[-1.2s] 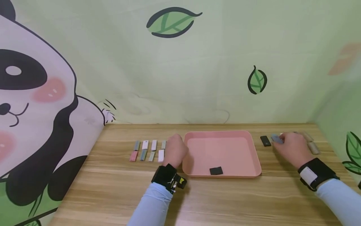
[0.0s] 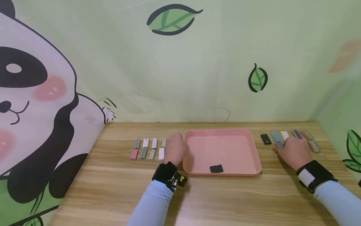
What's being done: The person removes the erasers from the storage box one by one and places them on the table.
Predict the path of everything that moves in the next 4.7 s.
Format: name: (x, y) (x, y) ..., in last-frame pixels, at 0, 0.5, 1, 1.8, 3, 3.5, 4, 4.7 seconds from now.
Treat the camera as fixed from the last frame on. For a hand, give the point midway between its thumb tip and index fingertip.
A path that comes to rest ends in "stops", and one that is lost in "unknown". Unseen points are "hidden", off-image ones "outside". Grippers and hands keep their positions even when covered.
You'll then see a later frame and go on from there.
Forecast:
black eraser: (217, 169) (217, 169) (217, 169) (215, 170) (220, 160) (252, 140) (269, 144) (269, 146)
right hand: (270, 147) (245, 140) (213, 158) (207, 161) (214, 160) (242, 140) (260, 142) (260, 147)

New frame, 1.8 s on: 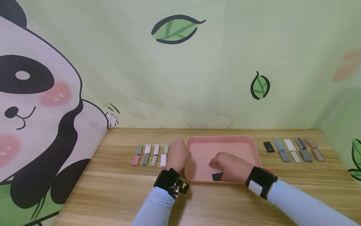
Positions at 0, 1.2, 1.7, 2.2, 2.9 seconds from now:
black eraser: (218, 176) (223, 167) (255, 147) (272, 151) (272, 153)
right hand: (210, 168) (217, 166) (245, 146) (263, 149) (263, 154)

